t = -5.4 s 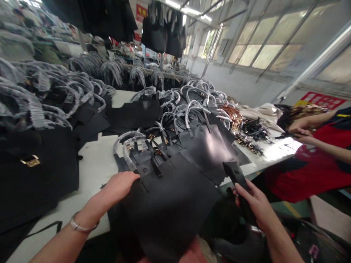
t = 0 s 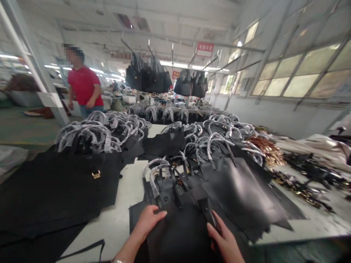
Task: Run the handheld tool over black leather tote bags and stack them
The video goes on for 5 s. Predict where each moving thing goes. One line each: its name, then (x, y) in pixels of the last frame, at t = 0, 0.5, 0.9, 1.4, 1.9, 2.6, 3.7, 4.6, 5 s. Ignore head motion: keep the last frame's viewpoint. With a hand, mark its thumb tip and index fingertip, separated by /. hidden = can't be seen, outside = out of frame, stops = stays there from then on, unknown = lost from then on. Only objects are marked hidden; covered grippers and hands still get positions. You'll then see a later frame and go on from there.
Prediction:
black handheld tool with hose: (207, 210) (209, 211) (211, 212) (213, 213) (221, 199) (205, 195) hidden (205, 209) (203, 199)
black leather tote panel with handle: (178, 230) (146, 197) (79, 186) (94, 189) stops
black leather tote panel with handle: (136, 216) (136, 216) (136, 216) (136, 216) (167, 221) hidden (169, 217) (169, 218) (172, 209)
left hand: (164, 211)/(161, 211) (132, 157)/(135, 149) (79, 151)/(69, 148) (186, 223)/(187, 206) (180, 237)/(185, 220) unknown

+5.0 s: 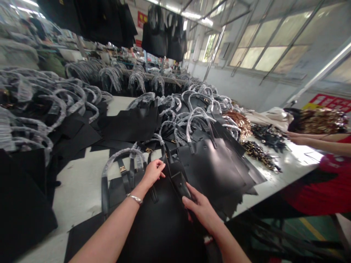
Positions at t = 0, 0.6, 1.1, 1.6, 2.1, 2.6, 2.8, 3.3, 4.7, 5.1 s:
black handheld tool with hose: (184, 191) (176, 175) (187, 193) (184, 197) stops
left hand: (164, 164)/(164, 166) (163, 166)/(163, 164) (167, 174)/(165, 177) (170, 175)/(168, 177) (170, 165)/(171, 168) (170, 173)/(169, 175) (170, 168)/(169, 171) (170, 178)/(167, 180) (171, 164)/(171, 166) (168, 175)/(169, 177)
right hand: (183, 197)/(184, 183) (175, 175)/(176, 167) (186, 195)/(189, 185) (183, 204)/(187, 190) stops

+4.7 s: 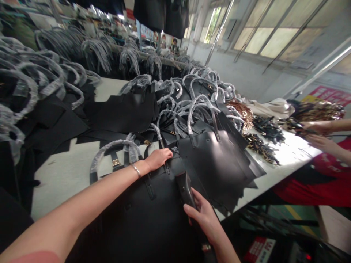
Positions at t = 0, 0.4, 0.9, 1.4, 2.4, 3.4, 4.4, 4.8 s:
black handheld tool with hose: (187, 192) (186, 192) (188, 191) (181, 185) (175, 184) (198, 182) (230, 235) (233, 254)
black leather tote panel with handle: (140, 221) (139, 222) (139, 225) (136, 229) (133, 230) (130, 224) (127, 225) (130, 220)
left hand: (170, 158)/(170, 160) (168, 170)/(168, 172) (166, 171)/(162, 169) (157, 185)/(157, 185) (153, 184)/(155, 180) (162, 178)/(158, 170) (188, 207)/(190, 198) (188, 203)/(191, 196)
right hand: (184, 204)/(188, 188) (185, 204)/(187, 188) (185, 201)/(192, 182) (176, 178)/(174, 176) (170, 178)/(170, 174) (194, 181)/(191, 168) (228, 232)/(220, 213) (224, 240)/(217, 239)

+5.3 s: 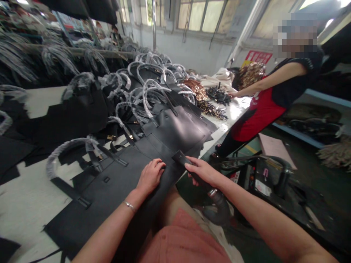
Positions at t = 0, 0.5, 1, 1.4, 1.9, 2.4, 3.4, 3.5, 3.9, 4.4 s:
black handheld tool with hose: (189, 166) (208, 179) (202, 179) (194, 183) (204, 180) (188, 171) (136, 173) (130, 167) (133, 178) (103, 192)
black leather tote panel with handle: (115, 201) (117, 201) (116, 205) (114, 207) (115, 207) (126, 208) (134, 209) (134, 207) (139, 203) (136, 202)
left hand: (164, 169)/(166, 166) (174, 173)/(174, 175) (173, 165)/(174, 167) (168, 165)/(171, 165) (173, 168)/(175, 168) (181, 183)/(183, 181) (149, 192)/(144, 181) (151, 192)/(145, 180) (155, 191)/(151, 179) (155, 191)/(151, 179)
right hand: (186, 166)/(183, 159) (206, 176)/(204, 169) (199, 179)/(198, 169) (188, 178)/(184, 179) (199, 171)/(196, 173) (184, 166)/(181, 161) (127, 169)/(130, 172) (123, 166)/(126, 166) (125, 178)/(131, 181) (89, 195)/(99, 194)

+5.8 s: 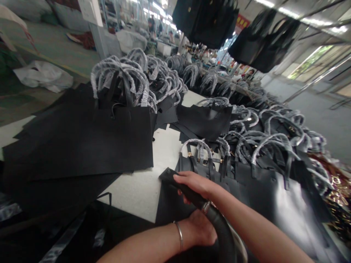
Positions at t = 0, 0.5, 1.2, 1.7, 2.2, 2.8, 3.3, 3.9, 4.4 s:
black handheld tool with hose: (180, 186) (178, 188) (228, 205) (231, 216) (261, 234) (250, 229) (243, 227) (225, 200) (213, 196)
black leather tote panel with handle: (192, 216) (192, 217) (192, 219) (183, 210) (179, 189) (139, 147) stops
black tote panel with gold buckle strap: hidden hidden hidden hidden (222, 224) (201, 231) (199, 234) (199, 230) (198, 230)
right hand: (174, 177)/(174, 183) (172, 179)/(172, 185) (228, 203)/(225, 192) (233, 221)/(229, 204) (265, 235)/(257, 218) (250, 218)/(241, 214) (245, 222)/(233, 211) (225, 198)/(217, 187) (211, 192)/(207, 196)

